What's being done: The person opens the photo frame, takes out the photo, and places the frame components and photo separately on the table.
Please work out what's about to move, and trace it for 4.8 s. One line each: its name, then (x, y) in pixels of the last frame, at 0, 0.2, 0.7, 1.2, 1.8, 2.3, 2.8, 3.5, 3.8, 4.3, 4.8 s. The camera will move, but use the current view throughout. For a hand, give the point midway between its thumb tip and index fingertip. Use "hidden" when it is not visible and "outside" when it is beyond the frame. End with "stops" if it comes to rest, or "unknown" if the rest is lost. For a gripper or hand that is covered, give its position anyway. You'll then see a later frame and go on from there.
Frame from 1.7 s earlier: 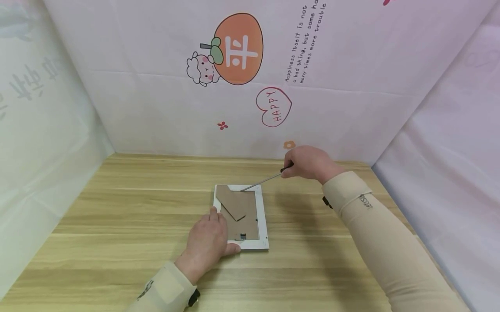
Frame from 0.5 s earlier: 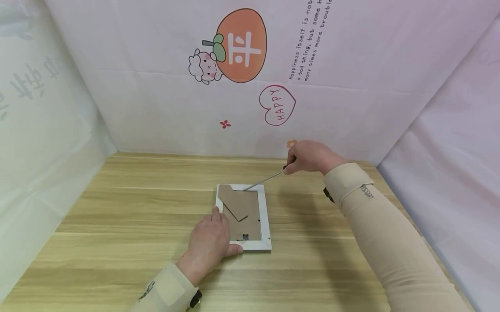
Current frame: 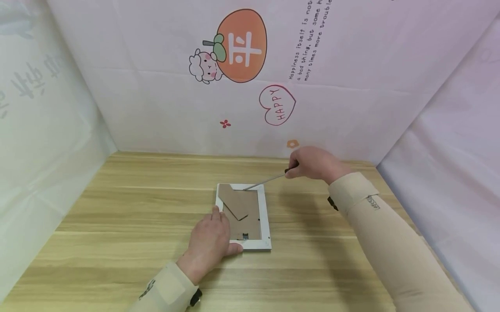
screwdriver with black and yellow handle: (287, 172) (288, 175) (292, 180) (296, 184) (298, 189) (298, 191) (297, 192) (298, 194) (299, 196) stops
left hand: (236, 233) (237, 233) (237, 234) (237, 235) (240, 243) (242, 252) (234, 250) (229, 235) (230, 224) (232, 227) (233, 233)
right hand: (296, 176) (297, 181) (300, 185) (305, 190) (308, 193) (308, 196) (307, 197) (308, 199) (308, 201) stops

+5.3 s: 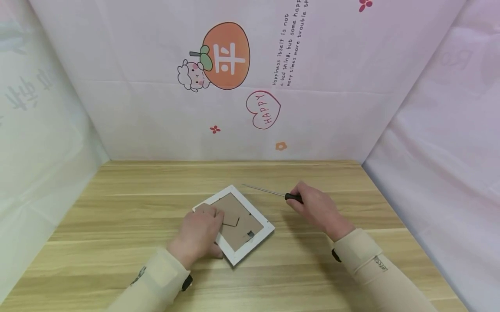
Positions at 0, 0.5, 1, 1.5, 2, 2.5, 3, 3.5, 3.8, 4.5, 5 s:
screwdriver with black and yellow handle: (287, 196) (287, 196) (287, 197) (286, 197) (287, 198) (286, 200) (286, 200) (285, 201) (285, 202) (285, 207) (284, 211)
right hand: (296, 200) (296, 201) (296, 201) (295, 202) (296, 203) (295, 204) (294, 206) (294, 206) (293, 207) (293, 211) (293, 216)

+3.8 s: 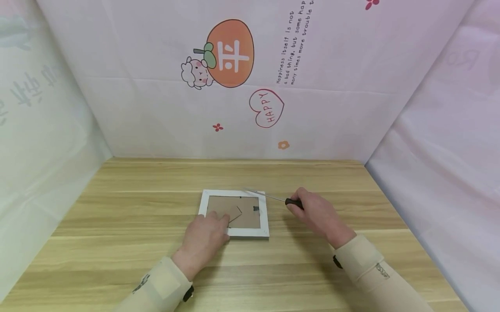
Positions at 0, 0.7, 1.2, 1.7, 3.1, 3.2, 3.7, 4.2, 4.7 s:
screwdriver with black and yellow handle: (287, 201) (287, 206) (286, 210) (285, 211) (286, 195) (285, 197) (284, 208) (282, 208) (273, 197)
right hand: (296, 206) (296, 210) (296, 215) (295, 216) (295, 198) (295, 200) (295, 213) (292, 214) (286, 202)

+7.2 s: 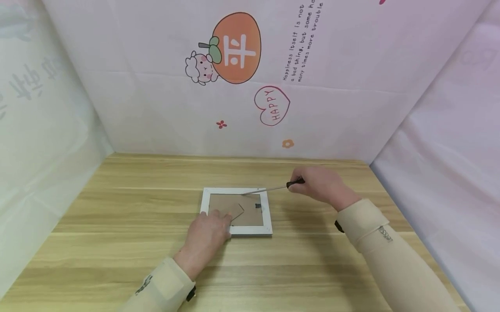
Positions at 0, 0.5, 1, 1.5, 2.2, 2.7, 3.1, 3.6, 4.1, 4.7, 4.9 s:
right hand: (297, 189) (297, 184) (299, 199) (299, 196) (297, 184) (297, 180) (298, 189) (299, 195) (297, 192) (296, 183) (296, 183)

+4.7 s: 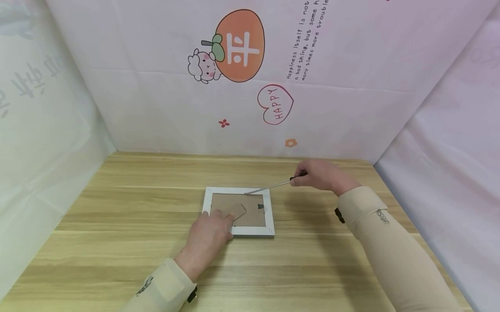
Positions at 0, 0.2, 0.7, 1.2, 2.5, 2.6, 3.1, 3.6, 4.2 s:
screwdriver with black and yellow handle: (291, 179) (291, 179) (295, 190) (299, 196) (336, 196) (340, 197) (346, 203) stops
right hand: (299, 183) (300, 183) (302, 196) (308, 203) (346, 207) (350, 208) (356, 213) stops

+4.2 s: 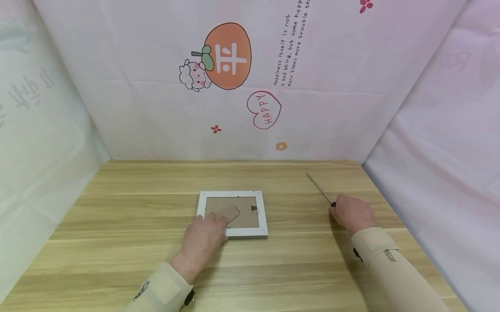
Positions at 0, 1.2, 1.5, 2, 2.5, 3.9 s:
left hand: (230, 232) (230, 231) (231, 231) (231, 232) (231, 231) (222, 222)
right hand: (341, 212) (283, 203) (275, 213) (265, 219) (267, 219) (263, 213)

